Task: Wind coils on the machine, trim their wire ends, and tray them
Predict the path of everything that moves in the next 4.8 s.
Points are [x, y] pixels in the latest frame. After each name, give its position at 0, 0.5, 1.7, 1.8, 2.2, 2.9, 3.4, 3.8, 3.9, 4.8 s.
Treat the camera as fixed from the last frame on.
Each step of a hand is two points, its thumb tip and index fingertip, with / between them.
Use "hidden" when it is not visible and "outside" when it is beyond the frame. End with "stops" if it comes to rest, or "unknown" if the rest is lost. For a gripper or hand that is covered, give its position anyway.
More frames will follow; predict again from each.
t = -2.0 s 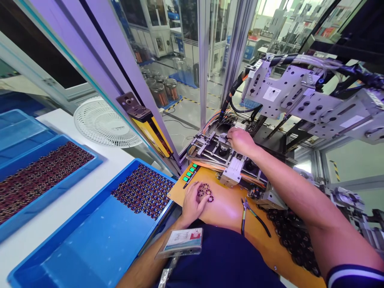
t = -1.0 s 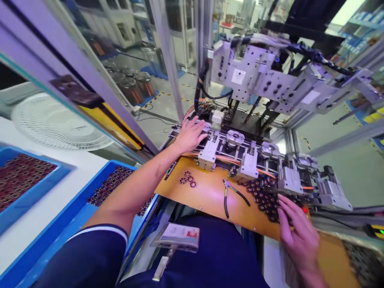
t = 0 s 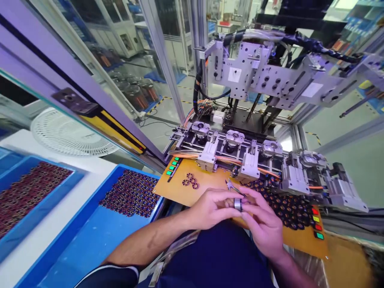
black and silver stator core: [238, 205] [227, 186] [235, 133] stops
black and silver stator core: hidden hidden hidden hidden hidden [256, 202] [234, 198] [249, 176] [262, 158] [272, 144]
left hand: [243, 215]/[247, 199] [225, 198]/[226, 181] [188, 179]/[183, 170] [187, 179]/[183, 170] [185, 183]/[181, 174] [231, 202]/[233, 196] [235, 205]/[239, 194] [220, 193]/[221, 182] [215, 189]/[217, 181] [210, 186]/[210, 183]
right hand: [243, 212]/[237, 209] [232, 187]/[225, 188] [240, 138]/[234, 138] [244, 141]/[233, 139] [254, 166]/[247, 155] [259, 205]/[256, 205] [238, 202]/[236, 204] [252, 176]/[248, 177] [264, 162]/[261, 162] [277, 145]/[271, 147]

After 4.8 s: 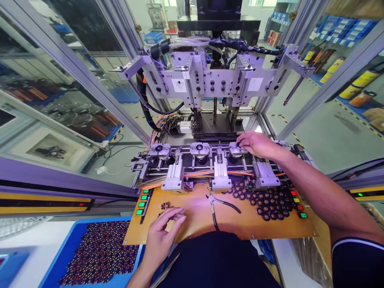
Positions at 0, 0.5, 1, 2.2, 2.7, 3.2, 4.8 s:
black and silver stator core: hidden hidden [270, 221] [269, 173] [285, 142] [286, 145] [266, 156]
left hand: [183, 218]/[184, 212] [187, 225]/[188, 219] [201, 235]/[202, 229] [197, 226]/[200, 213] [197, 221]/[197, 213] [201, 222]/[200, 215] [160, 224]/[148, 212]
right hand: [242, 146]/[237, 148] [246, 153]/[238, 150] [269, 220]/[265, 216] [267, 172]/[263, 172] [282, 144]/[277, 146] [283, 145]/[275, 147] unknown

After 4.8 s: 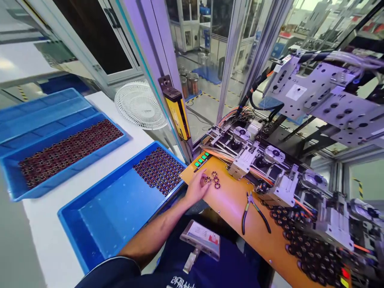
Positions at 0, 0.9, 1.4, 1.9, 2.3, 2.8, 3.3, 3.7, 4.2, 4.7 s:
copper-wound stator: [208, 179] [197, 193] outside outside outside outside outside outside outside outside
left hand: [209, 183]/[206, 170] [198, 198]/[193, 185] outside outside outside outside outside outside outside outside

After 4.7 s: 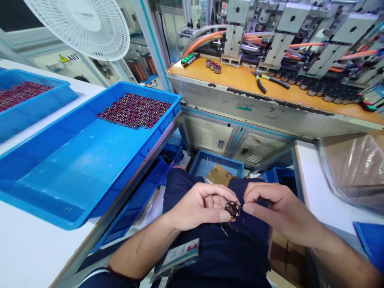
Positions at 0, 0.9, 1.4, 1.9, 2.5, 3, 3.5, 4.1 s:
left hand: [233, 220]/[237, 202] [231, 221]/[236, 200] [232, 221]/[237, 202] [232, 222]/[234, 204] [235, 233]/[238, 207] [233, 230]/[235, 209] [226, 230]/[237, 208] [233, 231]/[237, 205]
right hand: [242, 206]/[249, 215] [238, 189]/[246, 200] [237, 204]/[240, 215] [241, 205]/[246, 219] [240, 213]/[245, 225] [252, 218]/[253, 222] [248, 224]/[241, 220] [246, 214]/[241, 216]

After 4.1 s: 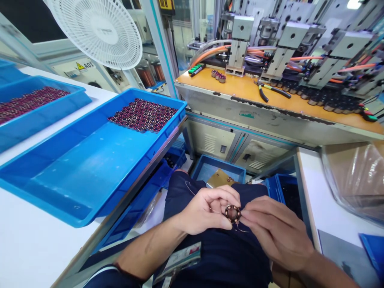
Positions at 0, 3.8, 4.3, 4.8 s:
left hand: [235, 233]/[239, 208] [216, 249]/[214, 205] [229, 226]/[231, 206] [232, 228]/[220, 204]
right hand: [248, 216]/[242, 219] [253, 215]/[248, 214] unknown

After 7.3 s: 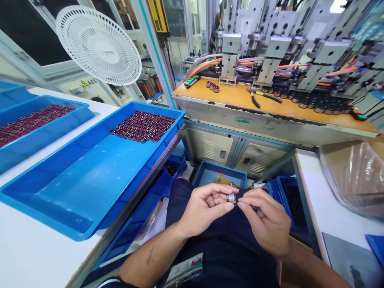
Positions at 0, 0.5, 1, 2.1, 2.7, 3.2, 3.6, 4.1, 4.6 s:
copper-wound stator: [232, 198] [227, 201] [220, 197] [192, 180] [209, 185] [207, 186] [208, 187] [204, 190] [206, 195]
green and black wire cutters: [257, 94] [257, 94] [257, 94] [256, 136] [230, 213] [226, 211] [227, 206] [238, 214] [229, 215]
left hand: [234, 208]/[233, 195] [229, 207]/[238, 199] [220, 205]/[226, 198] [194, 188]/[196, 184] [208, 194]/[213, 189] [207, 195]/[211, 191] [207, 195]/[210, 192] [206, 200]/[194, 188] [207, 204]/[197, 194]
right hand: [241, 204]/[239, 206] [254, 214]/[238, 203] [229, 191]/[236, 203] [257, 148]/[254, 131] [237, 244]/[227, 209] [232, 236]/[220, 206] [229, 225]/[220, 203] [246, 245]/[237, 211] [240, 251]/[227, 212]

